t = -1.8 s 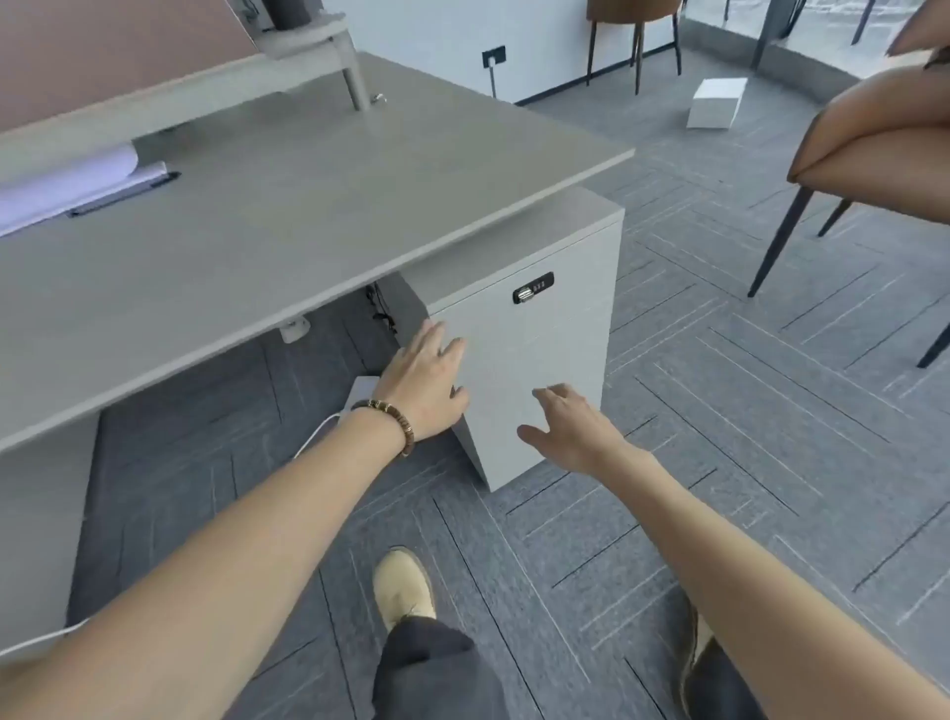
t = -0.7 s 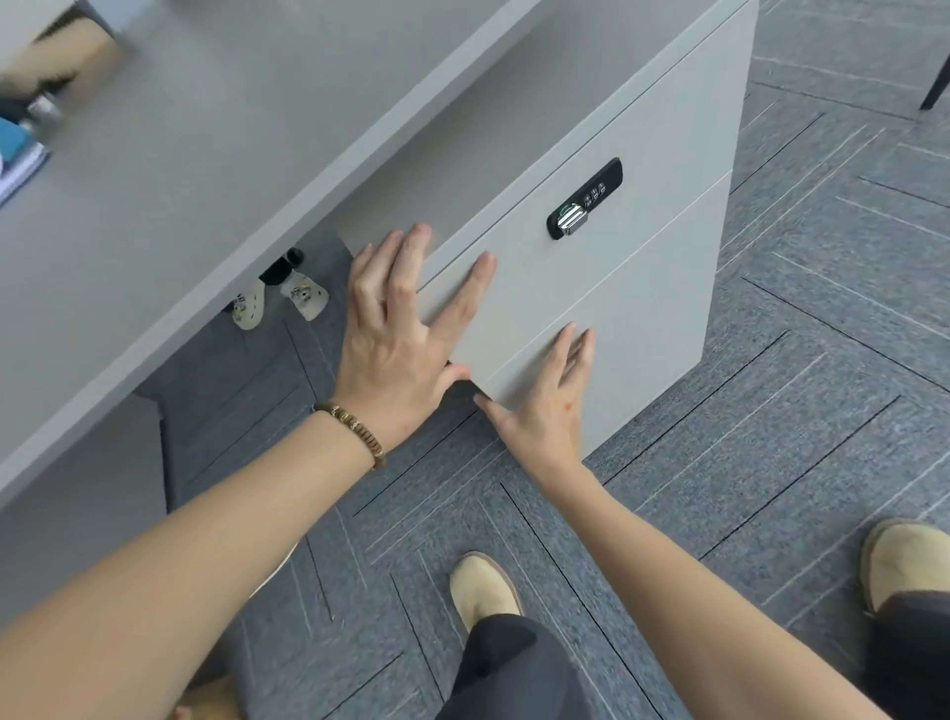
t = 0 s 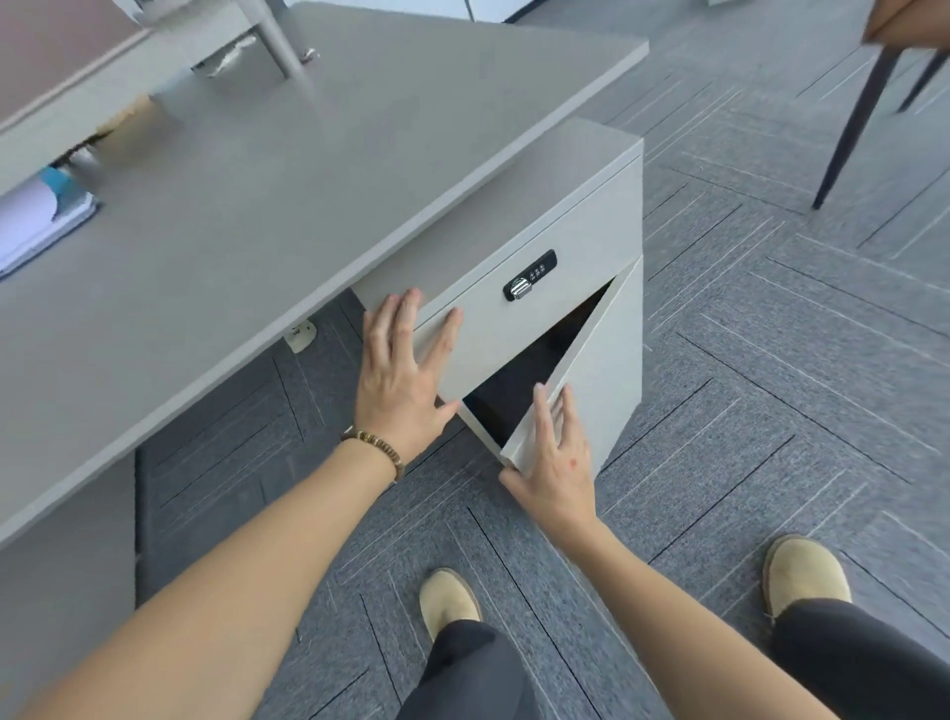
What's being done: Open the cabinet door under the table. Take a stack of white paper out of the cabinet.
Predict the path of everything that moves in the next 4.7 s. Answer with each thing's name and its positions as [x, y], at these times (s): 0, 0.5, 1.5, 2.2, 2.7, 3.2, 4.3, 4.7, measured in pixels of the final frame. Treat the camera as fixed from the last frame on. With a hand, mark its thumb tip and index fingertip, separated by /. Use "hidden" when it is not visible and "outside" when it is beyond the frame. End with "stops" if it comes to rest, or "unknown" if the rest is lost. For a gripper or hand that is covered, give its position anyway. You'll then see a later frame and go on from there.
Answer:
gray cabinet door: [592, 376] [639, 383] [746, 371] stops
stack of white paper: hidden [545, 390] [545, 390] [545, 390] [545, 390] [545, 390] [557, 427] [559, 431]
left hand: [458, 401]/[449, 306] [494, 415]/[441, 300] [493, 395]/[426, 308] [573, 430]/[526, 390] [576, 439]/[536, 422] [567, 443]/[534, 437] [576, 477]/[540, 485] [568, 468]/[555, 482]
right hand: [503, 471]/[541, 384] [663, 519]/[652, 418] [713, 394]/[772, 314] [636, 377]/[644, 350] [608, 410]/[616, 389] [591, 413]/[595, 388] [611, 444]/[623, 427] [602, 445]/[610, 439]

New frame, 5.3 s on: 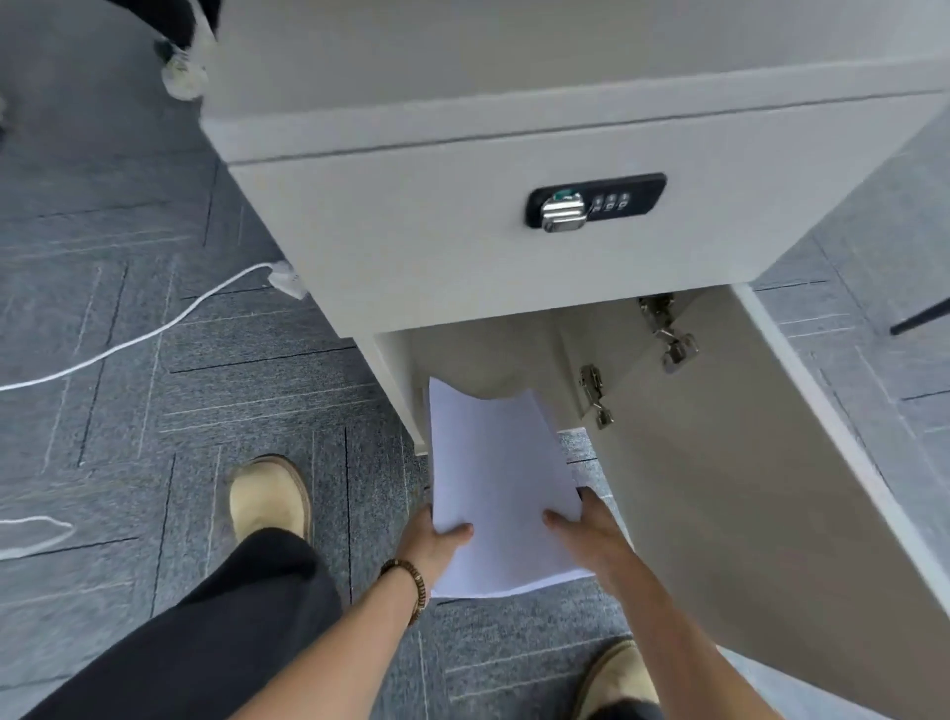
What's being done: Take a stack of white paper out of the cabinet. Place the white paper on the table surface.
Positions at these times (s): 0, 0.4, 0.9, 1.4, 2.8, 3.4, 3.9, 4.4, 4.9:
stack of white paper: [500, 493] outside hidden hidden hidden hidden hidden hidden hidden
left hand: [472, 532]/[463, 517] outside/[441, 687] unknown
right hand: [542, 516]/[555, 498] outside/[654, 708] unknown

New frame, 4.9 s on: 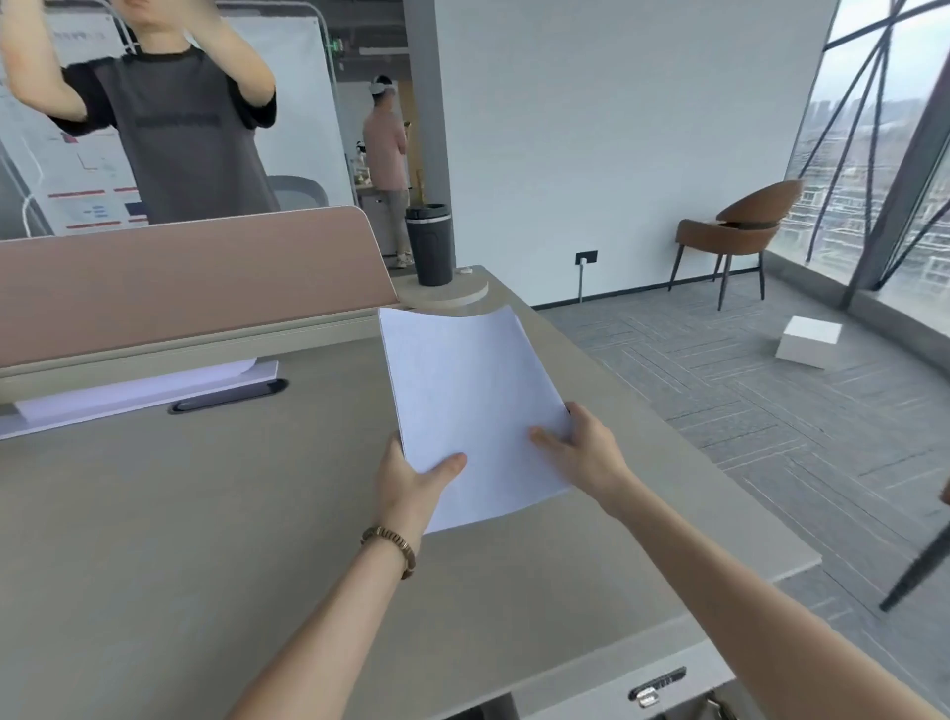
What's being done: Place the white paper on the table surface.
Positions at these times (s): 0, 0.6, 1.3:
stack of white paper: [475, 413] [531, 409] [528, 399]
left hand: [464, 456]/[433, 432] [514, 424]/[496, 420] [514, 428]/[482, 432]
right hand: [530, 434]/[545, 425] [576, 423]/[580, 406] [573, 410]/[591, 387]

